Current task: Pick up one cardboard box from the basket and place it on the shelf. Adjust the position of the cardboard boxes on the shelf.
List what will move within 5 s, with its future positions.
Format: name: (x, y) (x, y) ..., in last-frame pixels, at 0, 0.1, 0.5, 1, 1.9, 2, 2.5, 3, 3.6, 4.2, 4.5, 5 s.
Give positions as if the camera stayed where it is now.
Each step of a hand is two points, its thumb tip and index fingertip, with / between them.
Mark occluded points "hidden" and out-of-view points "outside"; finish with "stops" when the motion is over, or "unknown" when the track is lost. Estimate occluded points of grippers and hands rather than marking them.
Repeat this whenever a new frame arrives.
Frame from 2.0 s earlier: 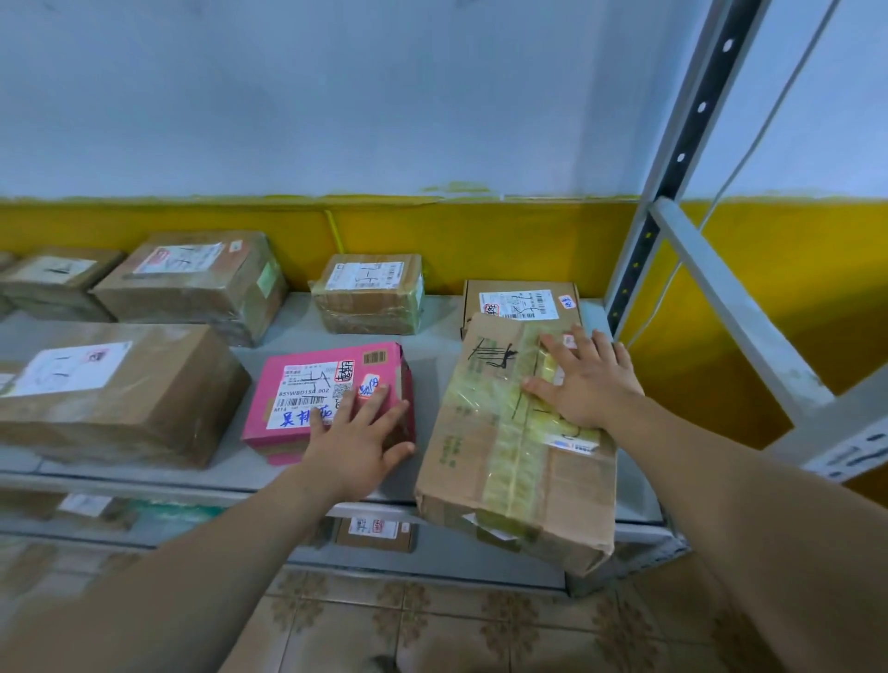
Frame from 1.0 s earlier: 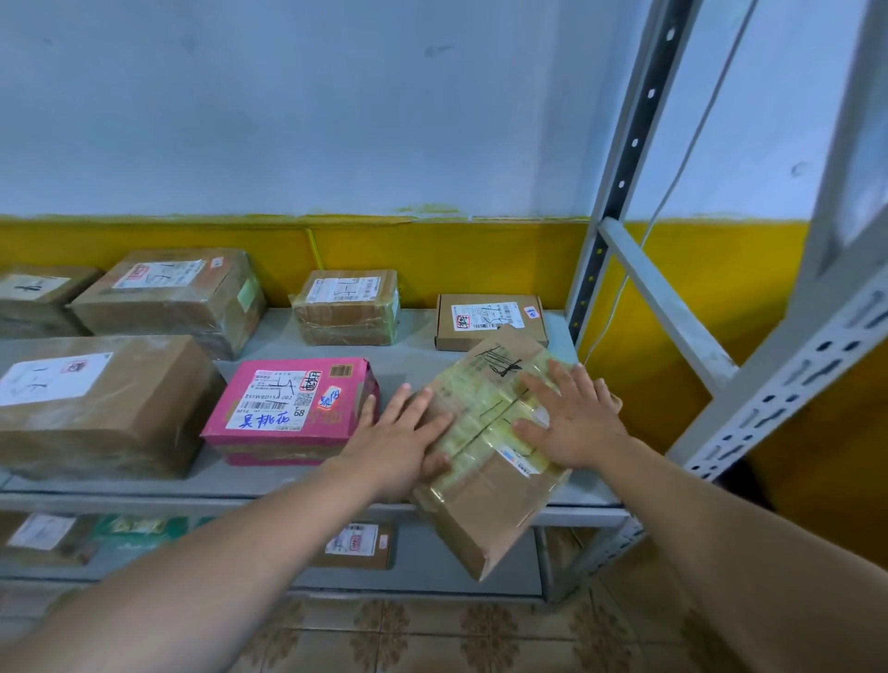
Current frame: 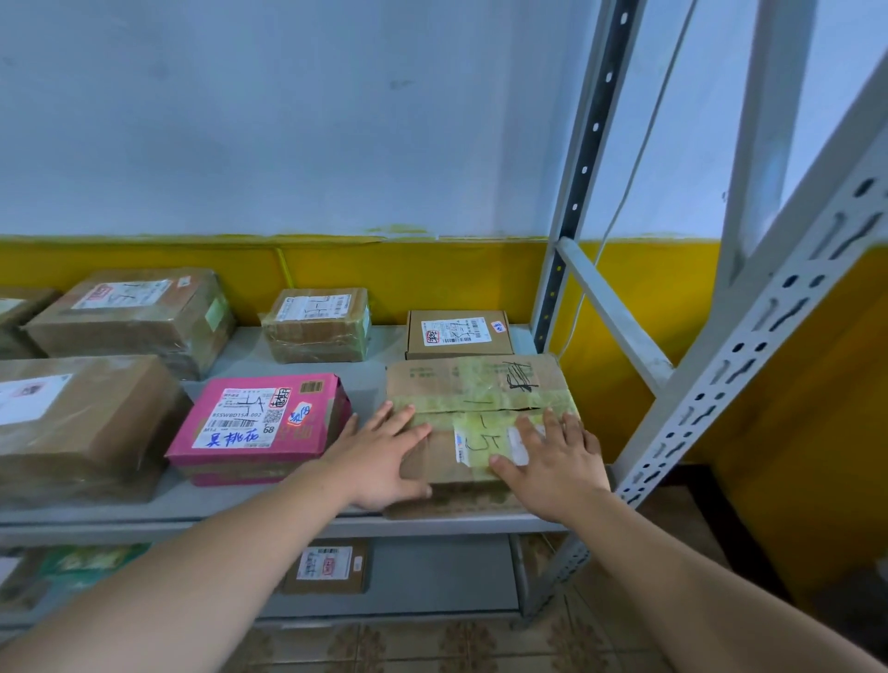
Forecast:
pink box: (259, 427) (259, 427) (259, 427) (259, 427) (259, 427) (259, 427) (261, 427) (271, 426) (273, 429) (304, 434) stops
left hand: (433, 487)/(429, 414) (447, 475)/(433, 405) (450, 473)/(433, 405) (442, 454)/(423, 397) (441, 427)/(415, 377) (442, 428)/(415, 377) (348, 404)/(332, 370) (334, 410)/(315, 375) (360, 380)/(343, 356) (423, 334)/(415, 312) (430, 361)/(429, 324) (428, 359)/(422, 324)
right hand: (493, 452)/(521, 410) (495, 442)/(522, 400) (505, 442)/(525, 402) (497, 426)/(517, 385) (487, 393)/(509, 356) (487, 391)/(508, 356) (455, 379)/(480, 346) (406, 385)/(429, 352) (423, 333)/(448, 337) (470, 330)/(492, 318) (466, 336)/(484, 319) (461, 332)/(479, 319)

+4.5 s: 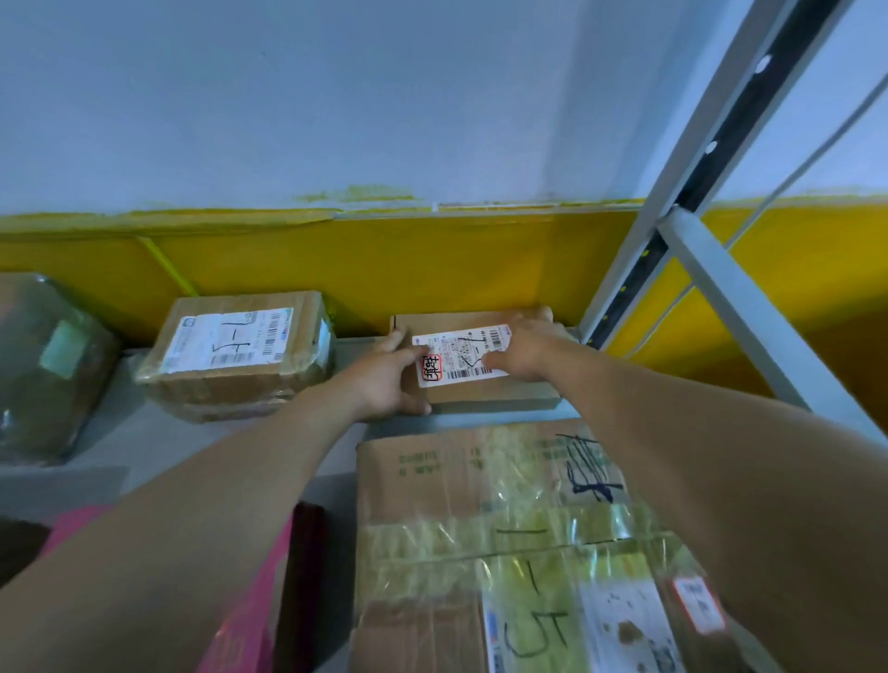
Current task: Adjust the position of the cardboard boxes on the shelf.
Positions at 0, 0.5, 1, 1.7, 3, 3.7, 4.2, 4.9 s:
small tape-wrapped cardboard box: (239, 354) (239, 354) (239, 354) (255, 373) (243, 353) stops
medium cardboard box with red-stamped label: (42, 364) (42, 364) (42, 364) (42, 364) (42, 364) (42, 364) (42, 364) (10, 344)
left hand: (429, 409)/(425, 339) (426, 405)/(415, 339) (350, 378)/(352, 326) (186, 392)/(189, 318) outside outside outside outside
right hand: (482, 357)/(508, 321) (475, 353)/(502, 323) (383, 317)/(420, 277) (266, 359)/(312, 326) (91, 328)/(160, 291) outside outside outside/(17, 303)

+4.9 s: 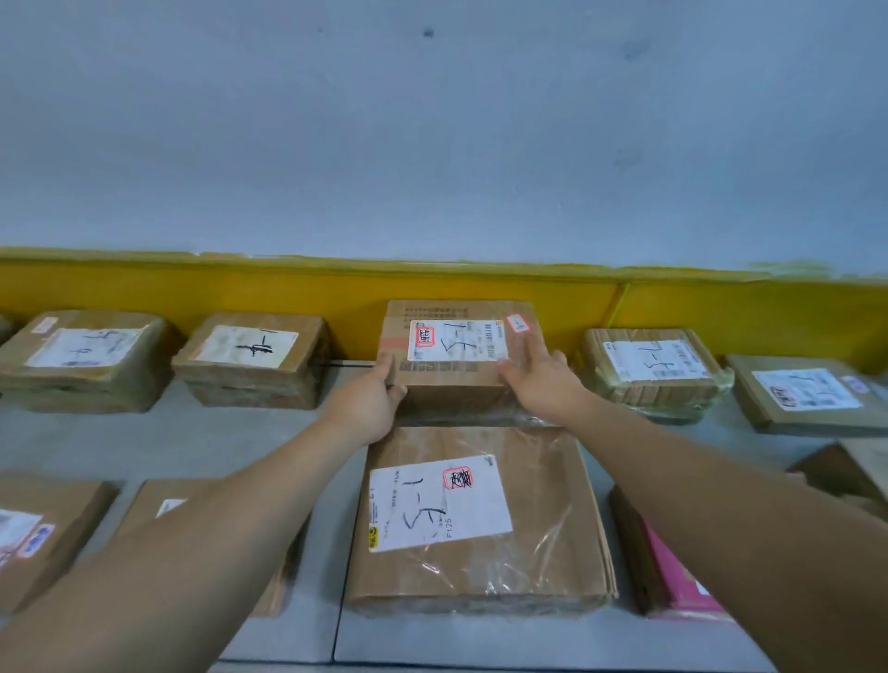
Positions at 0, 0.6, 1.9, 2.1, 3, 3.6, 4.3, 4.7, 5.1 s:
medium cardboard box with red-stamped label: (462, 355) (462, 353) (488, 358) stops
flat brown mailer box marked 1-4: (194, 534) (194, 534) (194, 534) (194, 534) (239, 539) stops
small cardboard box with cream label: (253, 359) (253, 359) (253, 359) (253, 359) (253, 359) (253, 359) (276, 359) (289, 359) (292, 358)
left hand: (398, 378)/(382, 338) (416, 399)/(382, 345) (203, 577)/(198, 500) (84, 608)/(95, 520) (160, 599)/(170, 519) (135, 425)/(130, 381) (224, 365)/(224, 338) (236, 378)/(240, 338) (109, 428)/(115, 379)
right hand: (500, 360)/(531, 324) (520, 381)/(561, 360) (339, 480)/(384, 427) (208, 507)/(269, 444) (264, 528)/(305, 487) (250, 389)/(298, 360) (303, 340)/(330, 318) (319, 339)/(346, 317) (225, 338)/(259, 307)

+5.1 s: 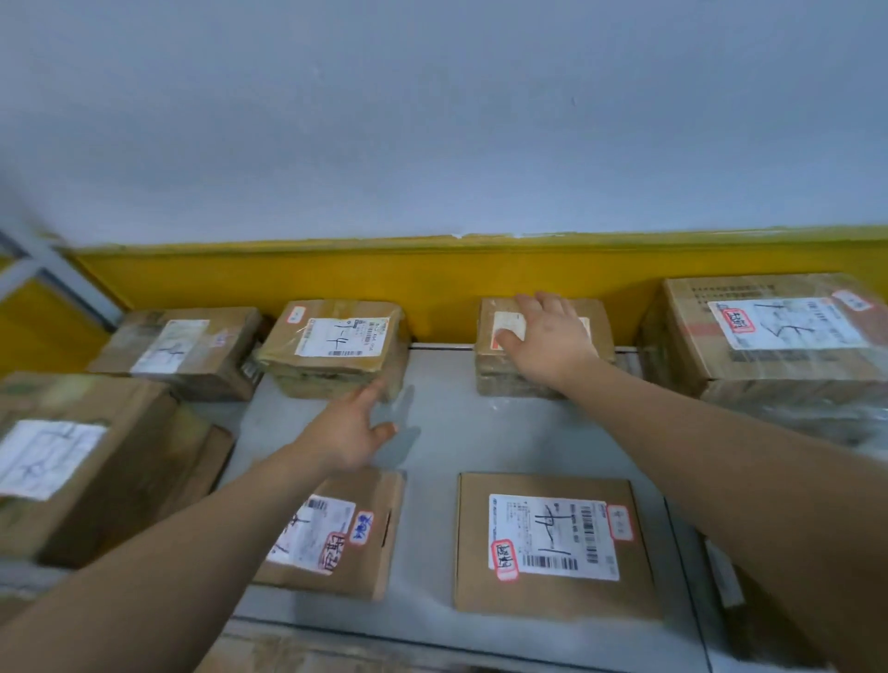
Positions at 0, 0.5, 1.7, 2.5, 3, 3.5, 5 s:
small yellow-taped cardboard box marked 1-4: (337, 347) (337, 347) (329, 350) (366, 349) stops
large cardboard box with orange tape and green print: (90, 465) (90, 465) (90, 465) (90, 465) (90, 465) (115, 462) (111, 473)
left hand: (395, 420)/(384, 370) (292, 534)/(279, 479) (283, 376)/(267, 338) (322, 379)/(309, 335) (129, 369)/(123, 322) outside (16, 469)/(12, 416)
right hand: (500, 326)/(519, 291) (362, 511)/(389, 462) (357, 357)/(383, 326) (391, 345)/(417, 315) (218, 322)/(263, 290) (83, 422)/(152, 370) (101, 414)/(175, 364)

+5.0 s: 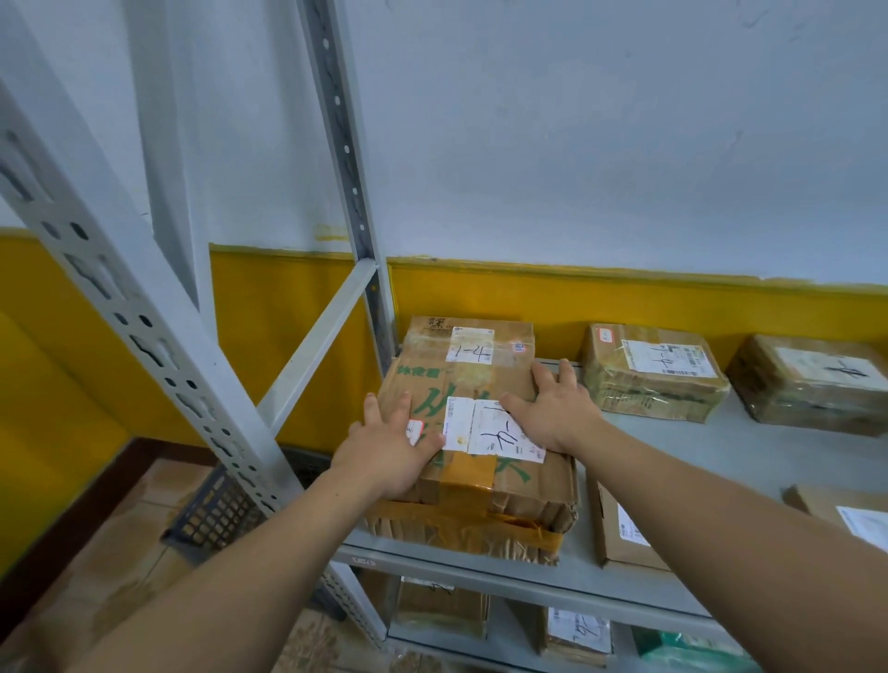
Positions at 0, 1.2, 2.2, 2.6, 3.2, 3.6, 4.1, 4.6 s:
left hand: (442, 431)/(403, 388) (457, 357)/(431, 320) (478, 353)/(466, 320) (490, 494)/(483, 422) outside/(625, 639) outside outside/(477, 654) outside/(435, 628)
right hand: (501, 392)/(534, 358) (510, 336)/(529, 319) (521, 318)/(541, 303) (539, 435)/(561, 393) (710, 649)/(720, 578) outside outside/(580, 650) (477, 615)/(481, 594)

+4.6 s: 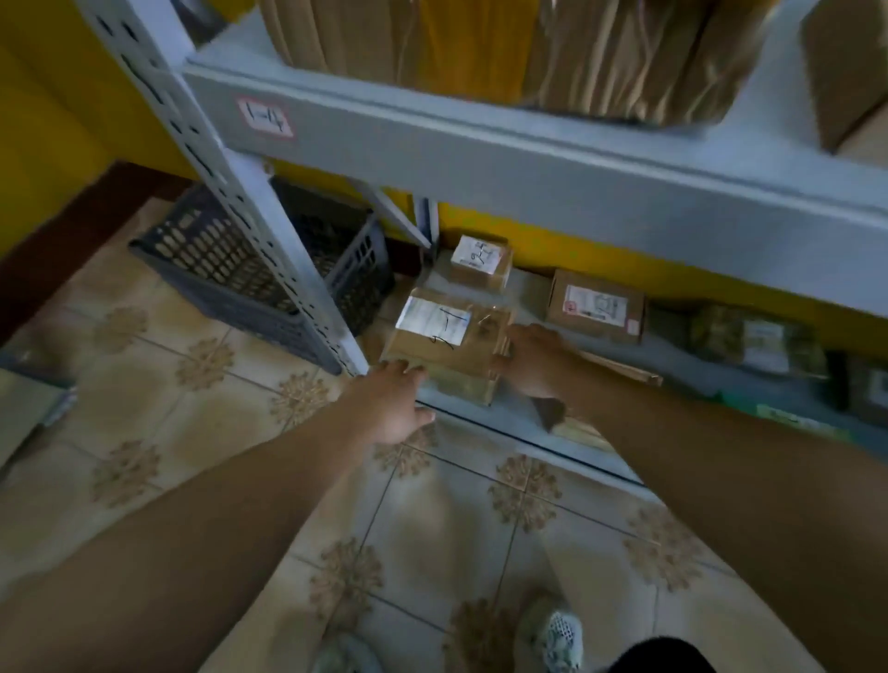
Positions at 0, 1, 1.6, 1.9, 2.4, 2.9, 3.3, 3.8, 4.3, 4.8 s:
small cardboard box marked 1-6: (604, 402) (604, 402) (604, 402) (604, 402) (598, 410) (578, 411) stops
green printed box: (784, 419) (784, 419) (784, 419) (784, 419) (784, 419) (784, 419) (784, 419) (784, 419) (757, 441) (740, 428)
left hand: (434, 408)/(425, 361) (423, 355)/(411, 335) (432, 351)/(417, 326) (503, 362)/(488, 323) (511, 368)/(502, 327) (511, 368)/(503, 328) (512, 367)/(503, 327) (560, 392)/(563, 356) (629, 425)/(628, 382) (700, 440)/(699, 392)
right hand: (484, 354)/(494, 338) (476, 350)/(495, 320) (478, 356)/(501, 327) (526, 356)/(546, 335) (571, 374)/(604, 353) (552, 379)/(584, 355) (552, 374)/(585, 352) (629, 400)/(670, 381) (747, 429)/(796, 416) (777, 440)/(833, 434)

